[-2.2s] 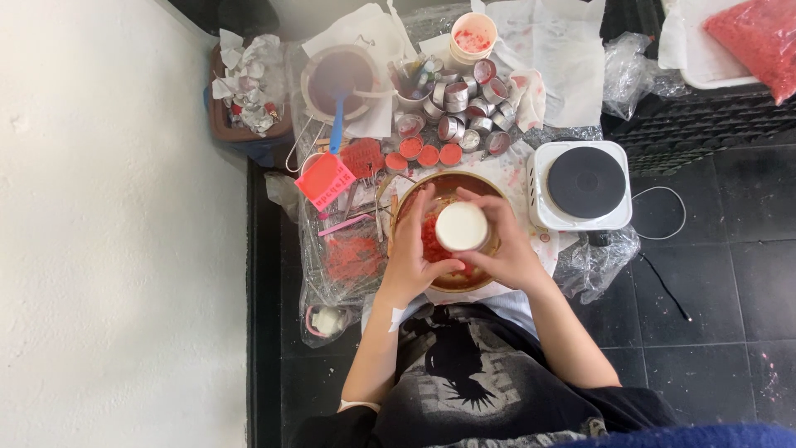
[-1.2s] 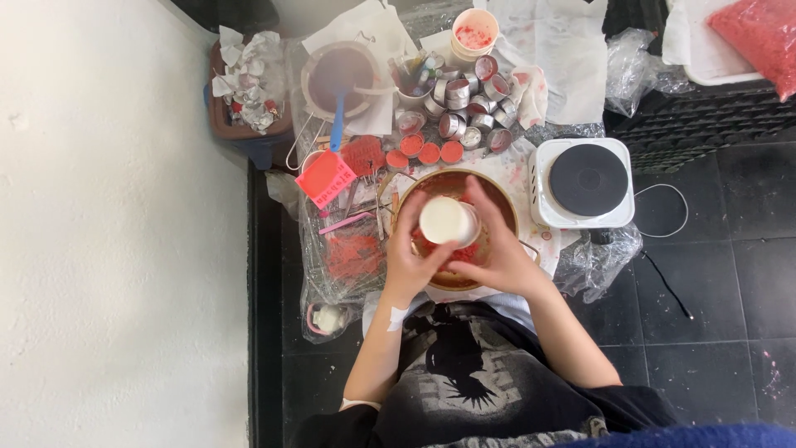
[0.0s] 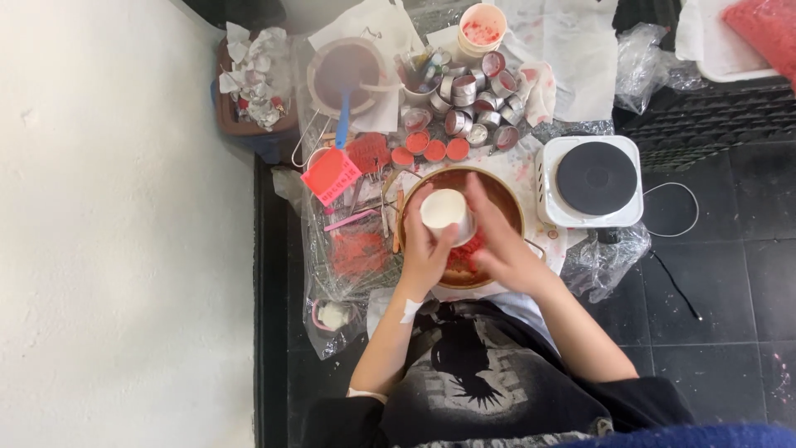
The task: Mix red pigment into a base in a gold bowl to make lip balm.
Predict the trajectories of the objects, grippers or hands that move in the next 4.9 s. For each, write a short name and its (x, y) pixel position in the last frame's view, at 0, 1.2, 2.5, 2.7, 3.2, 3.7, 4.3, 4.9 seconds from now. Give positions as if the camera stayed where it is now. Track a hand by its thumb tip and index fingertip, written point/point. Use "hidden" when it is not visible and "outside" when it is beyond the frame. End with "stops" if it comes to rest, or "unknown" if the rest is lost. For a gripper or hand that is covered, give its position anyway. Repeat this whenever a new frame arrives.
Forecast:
white paper cup: (446, 215) (335, 231) (438, 224) (438, 227) (445, 200) (421, 201) (437, 209) (459, 208)
thin metal spatula: hidden hidden (463, 210) (459, 222) (484, 194) (478, 203) (465, 199) (474, 199)
left hand: (457, 226)/(428, 190) (298, 235)/(325, 209) (414, 216)/(429, 187) (409, 209)/(437, 191) (443, 207)/(416, 162) (388, 192)/(411, 170) (406, 195)/(432, 176) (459, 223)/(452, 174)
right hand: (471, 254)/(473, 185) (374, 211)/(366, 209) (465, 215)/(475, 210) (466, 224)/(479, 218) (499, 203)/(502, 196) (489, 210)/(489, 201) (473, 213)/(469, 205) (487, 219)/(484, 208)

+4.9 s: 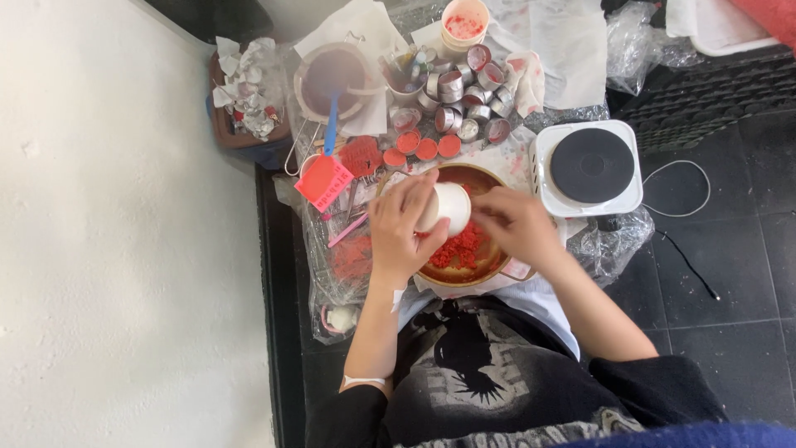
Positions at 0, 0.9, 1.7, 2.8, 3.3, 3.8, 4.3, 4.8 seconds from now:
white paper cup: (445, 208) (448, 207) (438, 205) (438, 203) (433, 208) (411, 203) (436, 212) (447, 204)
left hand: (446, 223)/(435, 173) (439, 211)/(433, 168) (429, 205)/(425, 165) (426, 206)/(422, 164) (422, 211)/(421, 169) (368, 189)/(406, 165) (413, 214)/(428, 176) (429, 207)/(433, 166)
right hand: (477, 216)/(473, 205) (470, 209)/(472, 206) (460, 217)/(456, 205) (463, 217)/(457, 210) (465, 239)/(457, 228) (490, 215)/(485, 204) (465, 227)/(460, 216) (472, 217)/(466, 207)

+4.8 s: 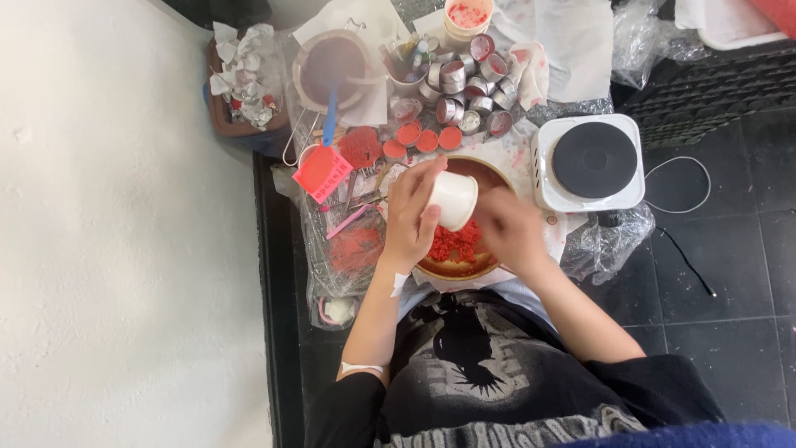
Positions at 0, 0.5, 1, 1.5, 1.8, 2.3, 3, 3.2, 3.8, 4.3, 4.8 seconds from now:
white paper cup: (453, 200) (449, 203) (403, 8) hidden hidden hidden hidden hidden hidden hidden hidden
thin metal spatula: hidden hidden (458, 210) (457, 214) (457, 206) (465, 214) (492, 201) (493, 204) (459, 229) (359, 210) (367, 202)
left hand: (435, 203)/(439, 162) (429, 206)/(437, 168) (442, 202)/(444, 188) (451, 203)/(450, 189) (441, 200)/(443, 188) (457, 219)/(456, 210) (421, 207)/(427, 184) (412, 208)/(421, 190) (452, 237)/(453, 227) (373, 223)/(367, 223) (363, 206)/(351, 198)
right hand: (477, 215)/(472, 204) (476, 222)/(471, 209) (471, 221)/(470, 212) (468, 221)/(468, 212) (474, 216)/(471, 206) (474, 219)/(471, 210) (502, 211)/(496, 197) (503, 213)/(495, 196) (473, 234)/(465, 224) (469, 230)/(468, 202) (473, 235)/(469, 213)

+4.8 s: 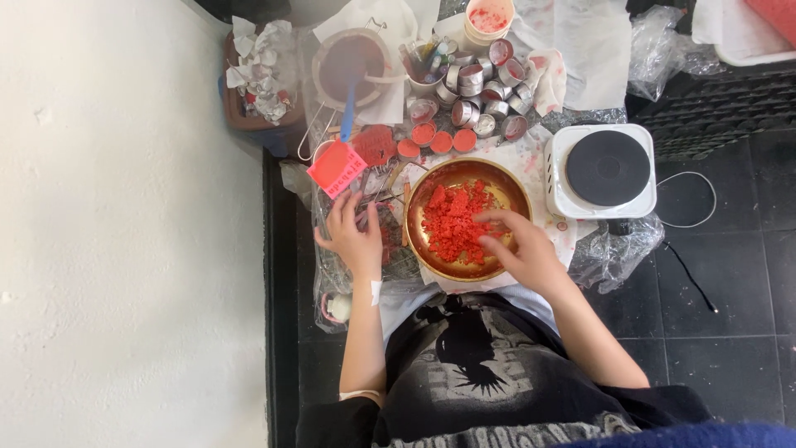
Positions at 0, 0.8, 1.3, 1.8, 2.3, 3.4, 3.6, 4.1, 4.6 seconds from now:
wooden craft stick: (405, 209) (405, 209) (405, 209) (405, 209) (405, 209) (353, 209) (419, 224) (461, 220) (457, 219)
gold two-handled bowl: (468, 219) (480, 224) (484, 223) (480, 226) (476, 231) stops
left hand: (374, 206)/(362, 198) (384, 188)/(381, 182) (387, 179)/(391, 170) (401, 176)/(392, 174) (379, 199)/(377, 188) (358, 205)/(358, 199) (427, 223)/(434, 216) (460, 229)/(461, 227) (459, 228)/(458, 212)
right hand: (484, 240)/(480, 218) (472, 265)/(472, 241) (477, 264)/(475, 242) (476, 257)/(474, 237) (474, 247)/(472, 227) (477, 245)/(473, 230) (461, 259)/(454, 241) (469, 246)/(462, 248) (477, 234)/(472, 215)

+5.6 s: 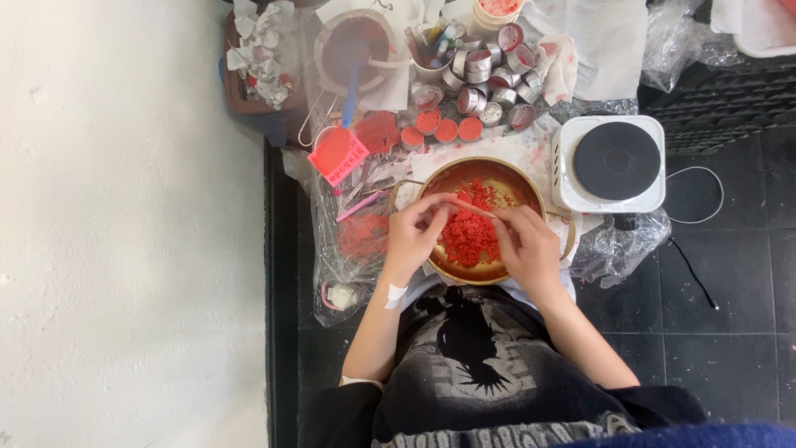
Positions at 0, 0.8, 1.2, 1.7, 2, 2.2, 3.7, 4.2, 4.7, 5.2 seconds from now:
thin metal spatula: (376, 189) hidden hidden (458, 222) (462, 227) (458, 230) (435, 225) (462, 236) (451, 225) (479, 223)
wooden craft stick: (473, 209) (494, 209) (485, 208) (485, 207) (474, 209) (473, 212) (487, 210) (477, 215) (494, 209) (478, 222)
left hand: (447, 211)/(453, 198) (361, 191)/(358, 182) (372, 201)/(370, 194) (460, 233)/(452, 233) (466, 230)/(456, 232) (469, 225)/(459, 226) (451, 217)/(444, 217) (472, 229)/(464, 231) (455, 222)/(448, 226) (478, 237)/(471, 243)
right hand: (495, 222)/(495, 216) (496, 234)/(495, 217) (491, 236)/(486, 215) (496, 227)/(490, 211) (487, 228)/(479, 223) (485, 227)/(474, 228) (503, 223)/(494, 209) (494, 227)/(492, 219) (510, 222)/(503, 216) (499, 231)/(487, 223)

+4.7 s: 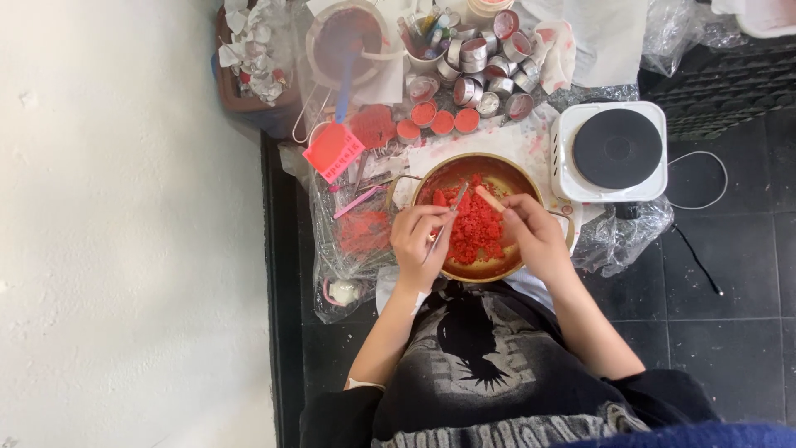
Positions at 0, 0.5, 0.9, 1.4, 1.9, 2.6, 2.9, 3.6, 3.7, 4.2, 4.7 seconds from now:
thin metal spatula: (448, 218) (476, 216) (454, 210) (453, 238) (453, 225) (469, 233) (464, 224) (450, 233) (445, 235) (464, 224) (454, 211)
wooden craft stick: (491, 200) (476, 214) (483, 213) (504, 195) (527, 174) (480, 188) (472, 191) (494, 190) (496, 192) (485, 206) (470, 209)
left hand: (452, 215)/(444, 219) (475, 229)/(468, 236) (455, 211)/(451, 215) (463, 233)/(468, 229) (452, 231)/(453, 229) (473, 238)/(465, 240) (467, 229)/(459, 233) (459, 234)/(449, 237) (457, 233)/(444, 238) (467, 228)/(457, 238) (454, 216)/(448, 227)
right hand: (508, 213)/(501, 207) (497, 222)/(485, 215) (504, 217)/(488, 214) (482, 216)/(508, 207) (526, 173)/(514, 193) (493, 199)/(465, 190) (488, 213)/(470, 188) (494, 195)/(489, 192) (492, 194)/(491, 186) (491, 202)/(497, 202) (493, 210)/(502, 212)

